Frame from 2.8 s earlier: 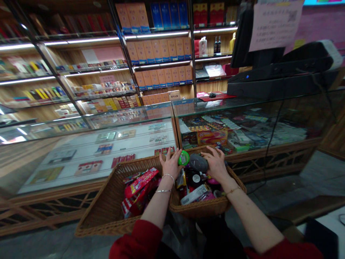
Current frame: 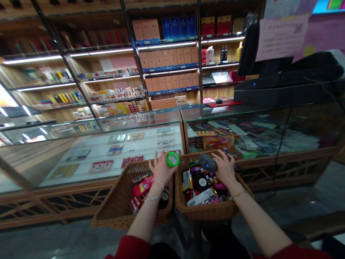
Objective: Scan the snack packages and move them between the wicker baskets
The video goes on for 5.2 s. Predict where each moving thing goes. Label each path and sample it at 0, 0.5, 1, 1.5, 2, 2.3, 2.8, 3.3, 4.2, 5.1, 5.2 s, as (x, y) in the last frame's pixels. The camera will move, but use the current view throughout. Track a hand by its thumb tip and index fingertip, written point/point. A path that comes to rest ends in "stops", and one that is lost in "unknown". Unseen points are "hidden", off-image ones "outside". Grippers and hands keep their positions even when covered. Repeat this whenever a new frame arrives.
gray handheld barcode scanner: (208, 163) (208, 164) (209, 165) (210, 163) (215, 158) (221, 158) stops
round green candy container: (173, 159) (161, 165) (166, 192) hidden hidden hidden hidden hidden hidden hidden hidden
long white snack packet: (201, 198) (201, 198) (201, 198) (201, 198) (201, 198) (201, 198) (201, 198) (206, 193) (199, 174) (197, 177) (197, 177)
left hand: (176, 166)/(169, 153) (163, 173)/(158, 159) (164, 174)/(155, 161) (168, 172)/(159, 159) (188, 172)/(180, 156) (197, 172)/(189, 156) (205, 197)/(199, 184) (210, 200)/(202, 192) (197, 165)/(186, 158) (197, 171)/(198, 173) (196, 171)/(197, 172)
right hand: (217, 165)/(211, 161) (217, 166)/(211, 163) (217, 167)/(212, 163) (218, 165)/(214, 162) (221, 162)/(218, 157) (226, 162)/(225, 159) (230, 166)/(226, 162) stops

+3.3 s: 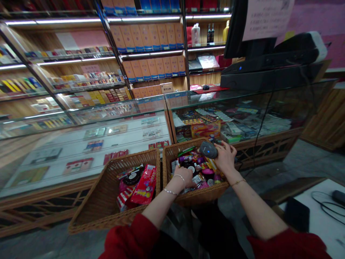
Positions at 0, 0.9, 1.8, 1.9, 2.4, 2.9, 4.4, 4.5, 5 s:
gray handheld barcode scanner: (209, 150) (209, 149) (208, 148) (208, 148) (203, 149) (191, 154) stops
long white snack packet: (194, 181) (186, 164) (185, 167) (185, 166) (177, 151) (174, 152) stops
left hand: (198, 188)/(190, 180) (184, 155)/(173, 149) (184, 161)/(186, 162) (183, 161)/(185, 162) (170, 154)/(173, 147) (167, 156)/(170, 150) stops
right hand: (216, 153)/(212, 149) (215, 153)/(212, 149) (215, 153)/(212, 149) (215, 153)/(211, 149) (212, 153)/(207, 149) (200, 157)/(194, 153) stops

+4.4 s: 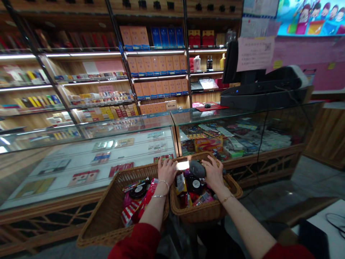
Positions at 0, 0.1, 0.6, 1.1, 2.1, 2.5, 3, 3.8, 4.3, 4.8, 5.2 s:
gray handheld barcode scanner: (197, 169) (197, 169) (198, 169) (198, 169) (199, 166) (195, 163) (194, 169) (196, 169) (196, 167) (205, 162) (206, 165)
long white snack packet: (182, 165) (182, 166) (182, 166) (182, 166) (181, 163) (178, 163) (161, 168) (147, 182) (137, 193) stops
left hand: (176, 170)/(178, 163) (176, 170)/(178, 163) (175, 169)/(178, 163) (175, 169)/(178, 163) (176, 169)/(176, 163) (175, 169)/(174, 162) (158, 175)/(156, 169) (144, 180)/(133, 171) (173, 174)/(163, 160) (194, 190)/(190, 168) (192, 194)/(194, 178)
right hand: (206, 171)/(200, 167) (206, 171)/(200, 167) (206, 171)/(201, 166) (206, 170)/(201, 167) (208, 170)/(202, 165) (204, 167)/(199, 163) (204, 171)/(199, 168) (204, 171)/(199, 168) (205, 170)/(200, 166) (213, 166)/(209, 162) (215, 169)/(210, 164)

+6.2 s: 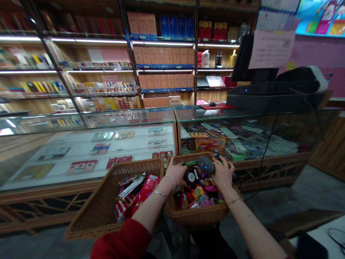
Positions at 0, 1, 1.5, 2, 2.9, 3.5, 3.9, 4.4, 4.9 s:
gray handheld barcode scanner: (206, 165) (194, 169) (194, 170) (194, 170) (194, 170) (195, 170) stops
black snack packet with round white label: (191, 177) (182, 162) (182, 162) (183, 163) (183, 162) (181, 161) (179, 161) (176, 157) (163, 157)
left hand: (187, 185)/(187, 171) (176, 168)/(180, 155) (176, 168)/(180, 156) (177, 167)/(180, 156) (177, 167)/(180, 156) (177, 168)/(178, 156) (175, 168)/(175, 156) (175, 165)/(170, 156) (162, 164)/(156, 158)
right hand: (215, 170)/(210, 165) (203, 173)/(198, 168) (204, 175)/(197, 169) (204, 174)/(198, 169) (203, 173)/(198, 169) (204, 172)/(200, 168) (205, 171)/(200, 168) stops

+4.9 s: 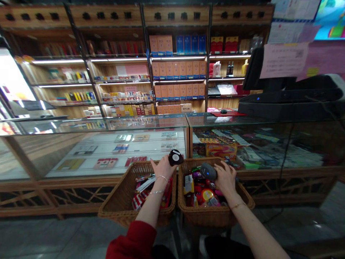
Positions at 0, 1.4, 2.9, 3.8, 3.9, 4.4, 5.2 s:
gray handheld barcode scanner: (209, 172) (211, 169) (221, 166) (221, 167) (221, 167) (220, 167) (213, 167)
black snack packet with round white label: (176, 158) (146, 173) stops
small clear-wrapped red snack: hidden hidden hidden hidden (203, 175) (204, 174) (194, 163)
left hand: (176, 163)/(170, 157) (182, 169)/(174, 157) (206, 171)/(206, 173) (198, 177)/(197, 173) (202, 176)/(198, 173) (202, 177)/(199, 176) (186, 164)/(189, 161)
right hand: (217, 173)/(212, 170) (219, 174)/(214, 167) (231, 171)/(226, 166) (229, 171)/(226, 167) (229, 171)/(226, 167) (230, 171)/(226, 166) (224, 171)/(218, 166)

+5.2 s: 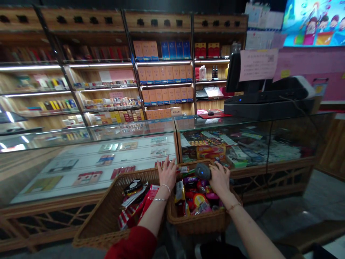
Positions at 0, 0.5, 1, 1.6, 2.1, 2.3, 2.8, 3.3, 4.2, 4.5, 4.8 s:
gray handheld barcode scanner: (203, 171) (197, 174) (197, 175) (197, 176) (197, 176) (197, 177) (198, 177) (198, 176) stops
right hand: (213, 175)/(207, 170) (207, 177)/(202, 173) (205, 178)/(201, 174) (205, 179)/(201, 174) (205, 179)/(201, 174) (205, 178)/(201, 174) (205, 179)/(200, 175) (205, 179)/(201, 174) (208, 177)/(203, 174) stops

